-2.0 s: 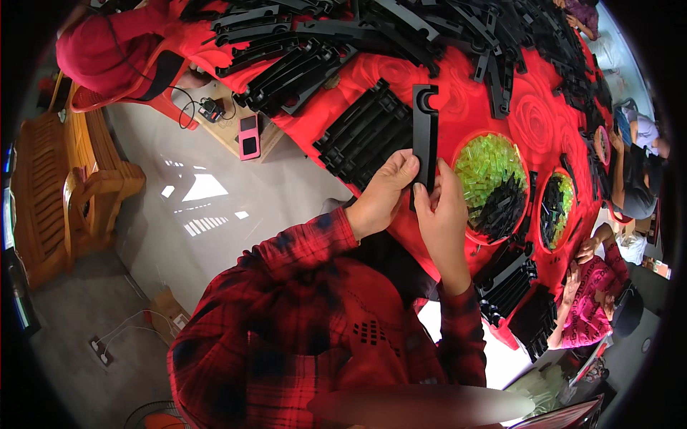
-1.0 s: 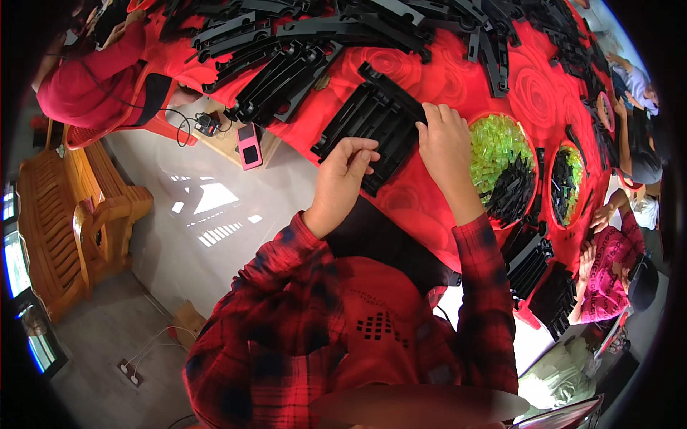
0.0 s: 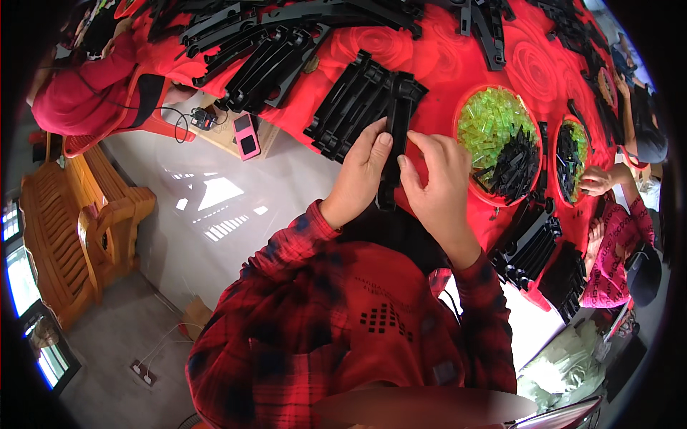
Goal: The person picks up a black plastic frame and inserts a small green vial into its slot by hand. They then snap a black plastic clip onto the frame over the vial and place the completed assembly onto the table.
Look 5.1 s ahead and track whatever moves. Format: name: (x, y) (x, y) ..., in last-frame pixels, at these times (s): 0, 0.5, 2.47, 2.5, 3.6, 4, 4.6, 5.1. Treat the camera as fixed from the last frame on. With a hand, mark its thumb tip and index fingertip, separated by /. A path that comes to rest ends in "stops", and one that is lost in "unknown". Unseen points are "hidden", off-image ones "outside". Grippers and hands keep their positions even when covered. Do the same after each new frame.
black plastic frame: (397, 142) (414, 142) (356, 88) (355, 88) (354, 89) (435, 177) (439, 174) (433, 171)
left hand: (387, 136)/(388, 118) (406, 156)/(399, 130) (357, 89)/(350, 80) (355, 88)/(347, 78) (346, 91)/(346, 84) (421, 179)/(427, 169) (417, 174)/(422, 185) (424, 183)/(416, 177)
right hand: (405, 161)/(415, 133) (408, 171)/(419, 142) (370, 164)/(379, 131) (371, 166)/(377, 136) (413, 195)/(412, 176) (454, 166)/(451, 162) (471, 173)/(470, 166) (424, 192)/(452, 169)

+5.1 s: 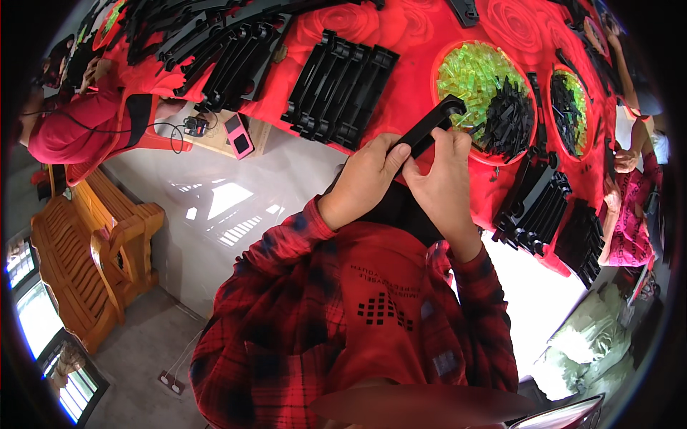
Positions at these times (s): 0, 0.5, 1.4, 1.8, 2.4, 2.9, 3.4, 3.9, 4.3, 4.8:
black plastic frame: (416, 135) (417, 132) (389, 115) (312, 70) (317, 71) (313, 74) stops
black plastic frame: hidden hidden outside outside outside outside outside (408, 8) (462, 168) (455, 172)
left hand: (406, 147)/(400, 143) (409, 149)/(403, 140) (372, 125)/(377, 130) (322, 90)/(296, 83) (319, 89)/(300, 75) (335, 46)/(315, 30) outside (397, 13)/(405, 2) (434, 177)/(447, 167) (431, 170)/(435, 154)
right hand: (410, 158)/(435, 129) (408, 153)/(433, 128) (413, 154)/(421, 116) (425, 156)/(421, 139) (425, 163)/(418, 151) (423, 163)/(417, 152) (420, 162)/(415, 151) (421, 166)/(422, 150) (435, 195)/(462, 167) (448, 195)/(439, 180)

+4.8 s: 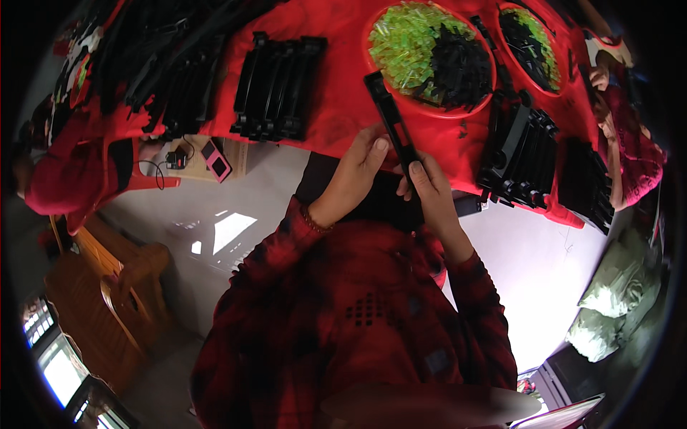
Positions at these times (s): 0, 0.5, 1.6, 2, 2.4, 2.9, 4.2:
black plastic frame: (394, 129) (369, 134) (367, 150) (367, 145) stops
left hand: (383, 141)/(389, 125) (373, 139)/(387, 134) (372, 144)/(398, 143) (369, 135)/(395, 137) (374, 139)/(396, 134) stops
right hand: (413, 164)/(404, 152) (388, 178)/(393, 156) (429, 77)/(418, 60) (422, 73)/(418, 64) (429, 68)/(427, 59) (393, 131)/(395, 123) (388, 144)/(388, 135)

